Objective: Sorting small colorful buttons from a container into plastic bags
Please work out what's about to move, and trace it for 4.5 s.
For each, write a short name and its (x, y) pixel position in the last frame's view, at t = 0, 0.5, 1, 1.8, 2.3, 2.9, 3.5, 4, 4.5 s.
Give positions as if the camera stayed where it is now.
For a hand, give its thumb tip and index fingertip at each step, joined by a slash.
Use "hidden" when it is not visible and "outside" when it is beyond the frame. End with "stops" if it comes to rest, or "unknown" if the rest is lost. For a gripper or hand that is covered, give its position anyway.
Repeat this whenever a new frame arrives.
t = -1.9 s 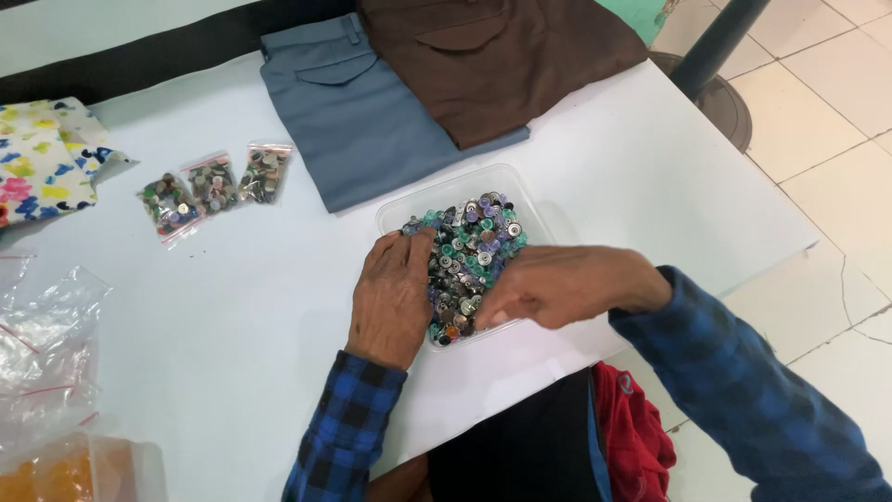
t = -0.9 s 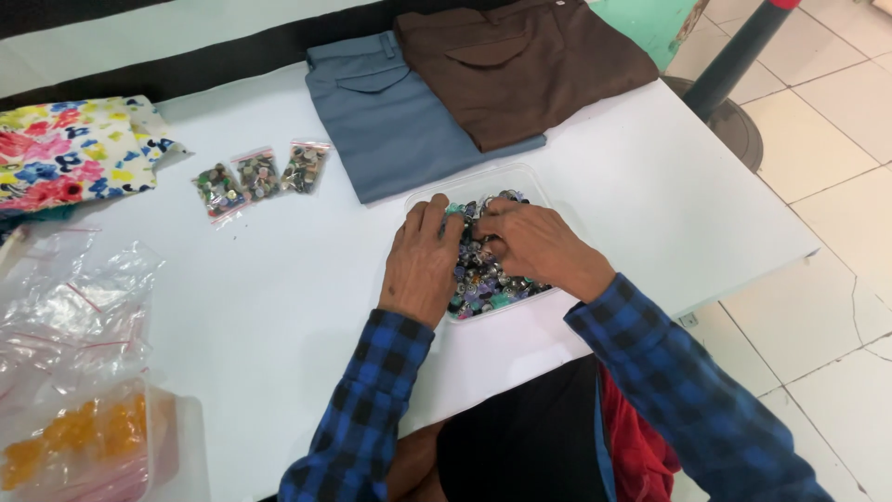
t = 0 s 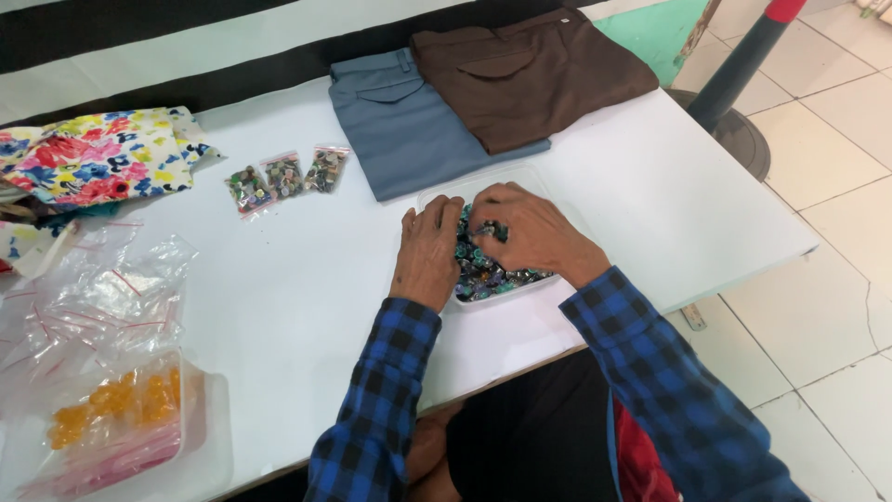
bunch of teal buttons: hidden hidden hidden hidden hidden (462, 229) (458, 231) (436, 247) (340, 311)
left hand: (445, 249)/(461, 203) (449, 236)/(465, 224) (448, 248)/(450, 251) (453, 252)/(467, 250) (459, 238)/(467, 235) (464, 233)/(471, 222) (469, 235)/(473, 222) (439, 253)/(436, 247) (336, 313)/(338, 302)
right hand: (480, 237)/(476, 232) (485, 220)/(480, 218) (487, 247)/(480, 244) (497, 245)/(491, 239) (493, 224)/(481, 215) (487, 231)/(478, 202) (517, 246)/(511, 245) (442, 249)/(440, 231) (356, 313)/(347, 300)

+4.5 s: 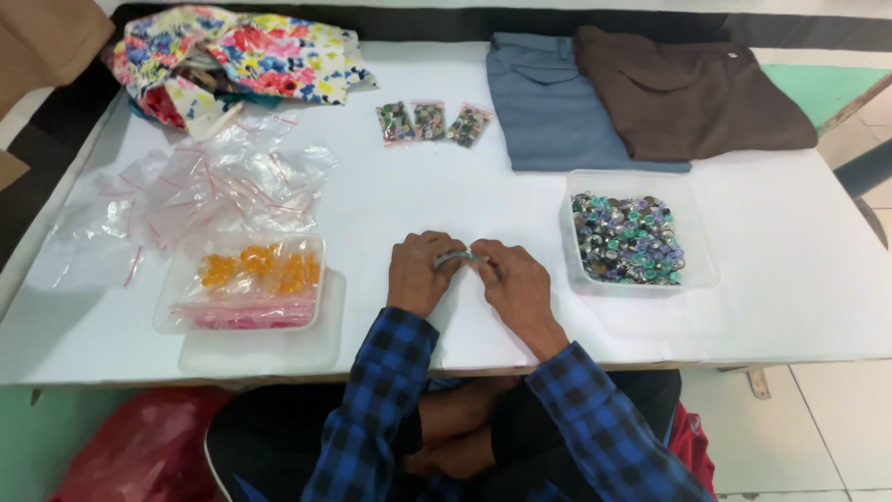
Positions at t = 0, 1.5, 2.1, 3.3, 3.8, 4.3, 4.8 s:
left hand: (457, 257)/(465, 248) (457, 270)/(454, 228) (470, 272)/(464, 227) (578, 229)/(592, 213) (596, 215)/(602, 200) (579, 190)/(592, 181) (580, 194)/(591, 191)
right hand: (478, 263)/(475, 249) (472, 267)/(465, 240) (492, 270)/(489, 246) (614, 218)/(607, 214) (627, 216)/(615, 203) (591, 229)/(578, 226) (635, 226)/(630, 230)

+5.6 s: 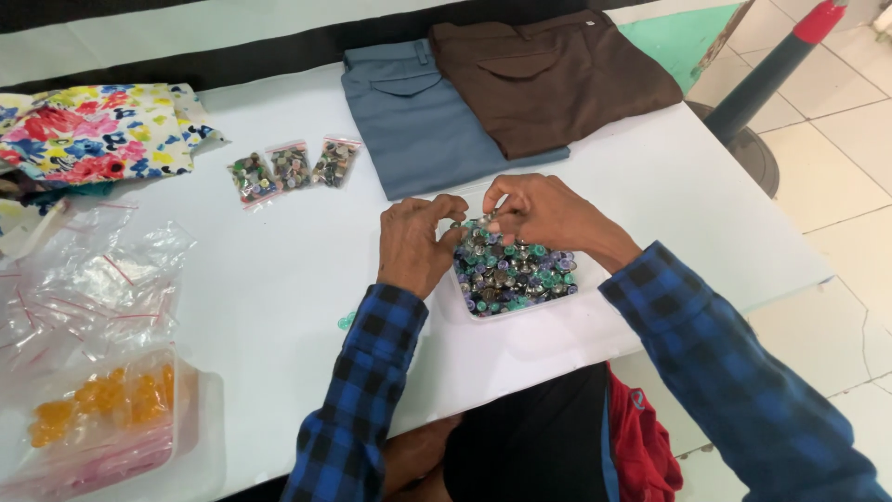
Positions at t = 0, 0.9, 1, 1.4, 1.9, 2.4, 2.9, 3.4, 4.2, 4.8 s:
bunch of teal buttons: hidden hidden hidden hidden (471, 237) (473, 239) (457, 244) (345, 349) stops
left hand: (460, 232)/(464, 211) (469, 235)/(470, 225) (469, 235)/(468, 225) (469, 241)/(467, 230) (474, 244)/(473, 234) (476, 246)/(475, 233) (468, 242)/(455, 252) (346, 354)/(344, 350) (337, 352)/(336, 342) (339, 350)/(328, 334)
right hand: (496, 228)/(490, 219) (510, 246)/(506, 249) (511, 237)/(507, 241) (504, 248)/(501, 239) (515, 226)/(498, 220) (504, 237)/(496, 237) (471, 246)/(464, 232) (346, 351)/(346, 341) (342, 359)/(330, 331) (359, 350)/(354, 318)

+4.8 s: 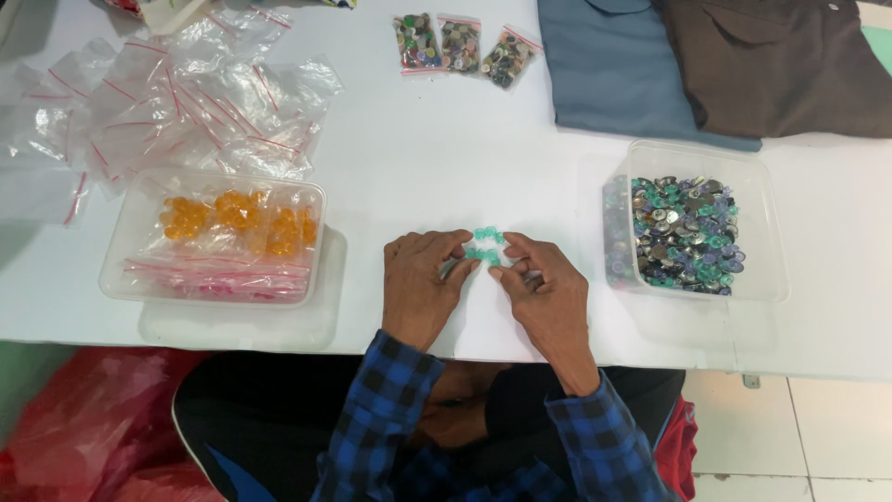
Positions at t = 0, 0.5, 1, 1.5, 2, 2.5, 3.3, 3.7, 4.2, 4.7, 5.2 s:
left hand: (475, 260)/(470, 240) (471, 259)/(467, 237) (471, 261)/(470, 238) (473, 264)/(474, 237) (623, 275)/(636, 262) (673, 213)/(687, 213) (724, 207)/(733, 202) (641, 223)/(641, 211) (470, 268)/(468, 244) (472, 279)/(465, 243) (406, 226)/(405, 211)
right hand: (498, 268)/(508, 235) (499, 263)/(510, 232) (497, 261)/(509, 230) (506, 265)/(518, 235) (730, 260)/(719, 245) (736, 250)/(718, 238) (761, 226)/(752, 216) (642, 263)/(646, 251) (490, 271)/(500, 257) (489, 283)/(505, 240) (365, 147)/(349, 116)

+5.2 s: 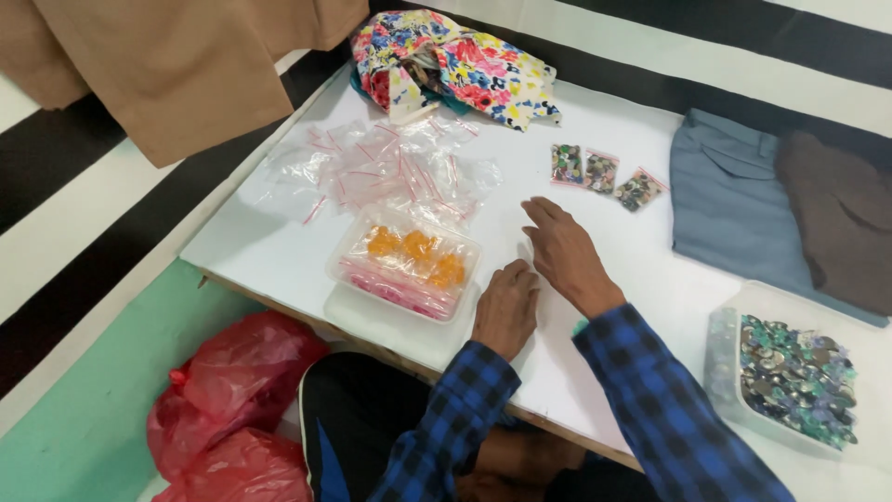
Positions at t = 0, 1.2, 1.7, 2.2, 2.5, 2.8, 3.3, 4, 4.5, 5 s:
small clear zip bag with red seal: hidden (565, 183) (595, 277) (626, 268) (632, 275) (638, 273) (636, 284) (627, 312) (563, 309) (581, 308)
left hand: (534, 292)/(536, 281) (540, 269)/(522, 246) (583, 278)/(579, 271) (634, 284)/(626, 270) (632, 301)/(621, 277) (614, 283)/(622, 284) (616, 289)/(627, 281) (618, 315)/(622, 319) (552, 302)/(567, 268) (576, 305)/(590, 282)
right hand: (526, 226)/(521, 203) (572, 218)/(564, 219) (615, 276)/(621, 251) (627, 272)/(634, 272) (633, 283)/(634, 278) (634, 285)/(634, 279) (644, 303)/(630, 288) (655, 318)/(632, 311) (627, 333)/(605, 312) (620, 330)/(610, 321)

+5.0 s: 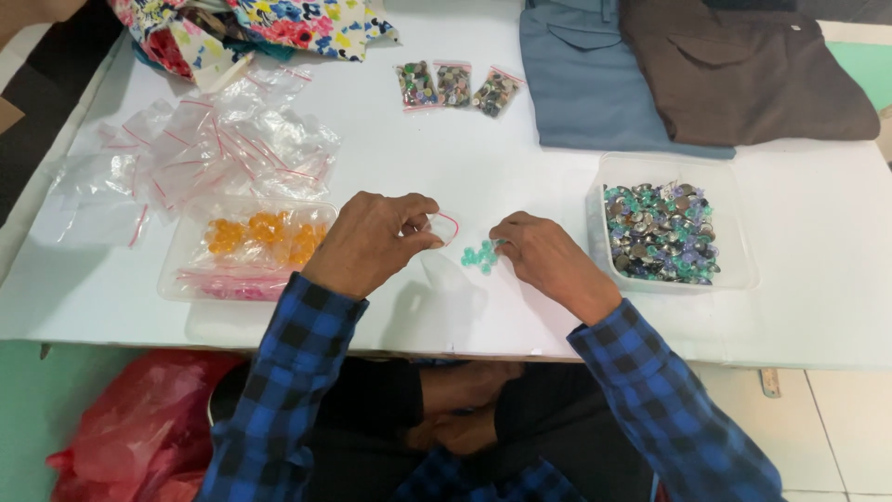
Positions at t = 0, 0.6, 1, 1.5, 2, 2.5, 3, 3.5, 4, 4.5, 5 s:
small clear zip bag with red seal: (439, 240) (455, 234) (445, 234) (443, 236) (451, 234) (436, 230) (433, 230) (433, 232) (418, 230) stops
bunch of teal buttons: (481, 257) (481, 257) (481, 257) (481, 257) (481, 257) (481, 257) (481, 257) (481, 257) (466, 253) (479, 226) (422, 249)
left hand: (432, 239)/(441, 210) (447, 235)/(452, 203) (440, 234)/(443, 204) (437, 237)/(440, 208) (444, 232)/(449, 204) (431, 230)/(432, 203) (428, 231)/(428, 204) (428, 235)/(431, 206) (413, 233)/(414, 208) (419, 234)/(417, 208) (424, 234)/(422, 208)
right hand: (498, 245)/(489, 239) (469, 220)/(452, 191) (483, 221)/(468, 205) (492, 252)/(483, 247) (476, 215)/(467, 200) (501, 241)/(493, 227) (485, 270)/(478, 258) (483, 233)/(481, 218) (465, 256)/(459, 236) (469, 236)/(468, 218) (435, 214)/(420, 190)

